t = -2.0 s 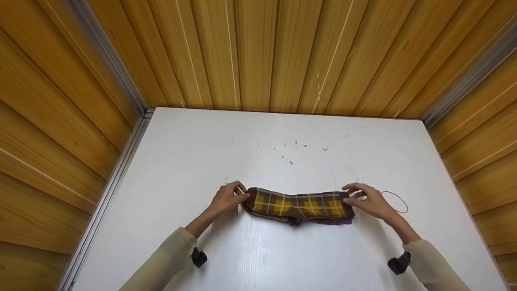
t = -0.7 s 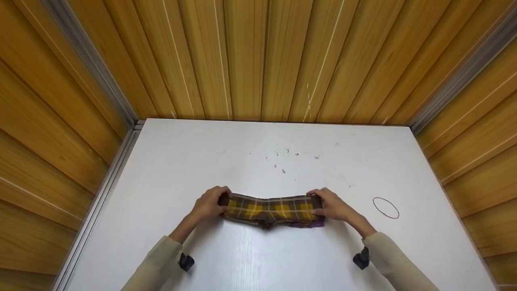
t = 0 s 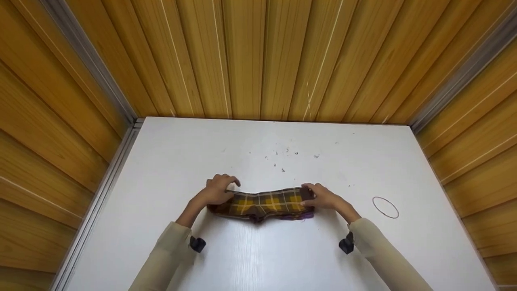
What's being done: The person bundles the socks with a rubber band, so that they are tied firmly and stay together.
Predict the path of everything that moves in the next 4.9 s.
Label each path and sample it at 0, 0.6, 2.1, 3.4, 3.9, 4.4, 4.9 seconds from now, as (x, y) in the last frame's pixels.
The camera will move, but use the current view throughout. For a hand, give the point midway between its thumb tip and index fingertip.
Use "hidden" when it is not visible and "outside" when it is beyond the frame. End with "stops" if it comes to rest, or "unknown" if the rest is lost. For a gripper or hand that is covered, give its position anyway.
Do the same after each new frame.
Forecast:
red rubber band: (385, 207) (385, 207) (385, 207) (372, 204) (367, 205) (352, 180) (324, 185)
left hand: (242, 193) (289, 200) stops
right hand: (305, 198) (308, 202) (337, 191) (376, 205) (374, 198) (359, 177) (324, 188)

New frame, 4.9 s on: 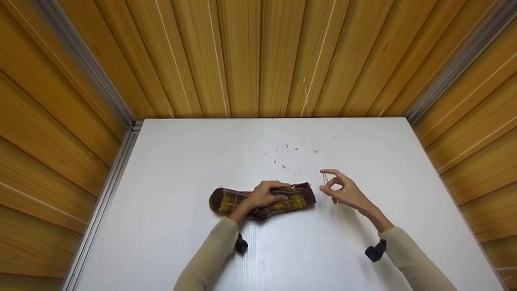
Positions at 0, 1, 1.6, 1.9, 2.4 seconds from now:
red rubber band: (325, 179) (293, 186) (291, 188) (290, 190) (287, 194)
left hand: (294, 194) (291, 192) (289, 190) (287, 188) (281, 183)
right hand: (324, 183) (295, 191) (294, 191) (294, 193) (291, 199)

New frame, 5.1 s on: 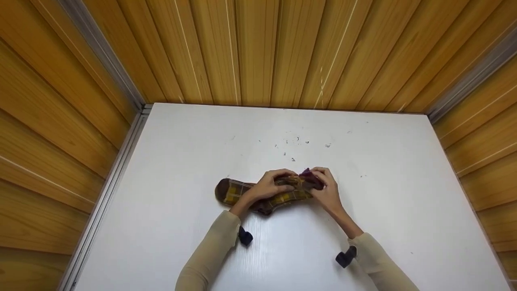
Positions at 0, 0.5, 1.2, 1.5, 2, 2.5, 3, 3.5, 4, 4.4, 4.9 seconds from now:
red rubber band: (300, 184) (299, 186) (299, 185) (298, 185) (288, 189) (293, 188) (294, 183) (293, 193) (292, 196) (287, 191) (295, 187)
left hand: (299, 184) (299, 185) (305, 183) (304, 185) (290, 183) (298, 180) (295, 175) (294, 175) (295, 178) (294, 178) (291, 176)
right hand: (311, 183) (312, 184) (313, 185) (312, 186) (311, 185) (314, 177) (303, 192) (299, 210) (300, 212) (295, 201) (302, 188)

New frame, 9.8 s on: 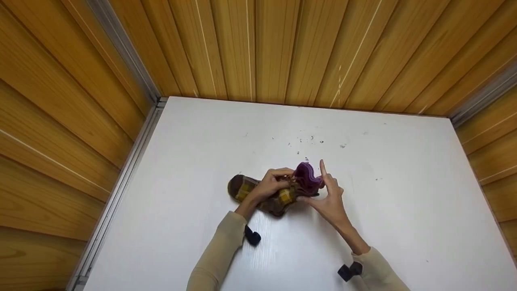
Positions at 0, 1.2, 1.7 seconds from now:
red rubber band: (301, 189) (312, 181) (308, 181)

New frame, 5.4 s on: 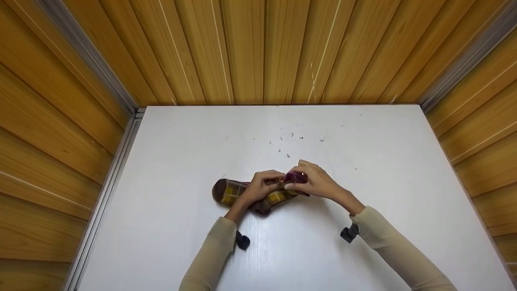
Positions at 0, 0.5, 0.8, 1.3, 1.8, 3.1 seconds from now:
right hand: (291, 186) (293, 183) (293, 181) (299, 181) (302, 176) (302, 176)

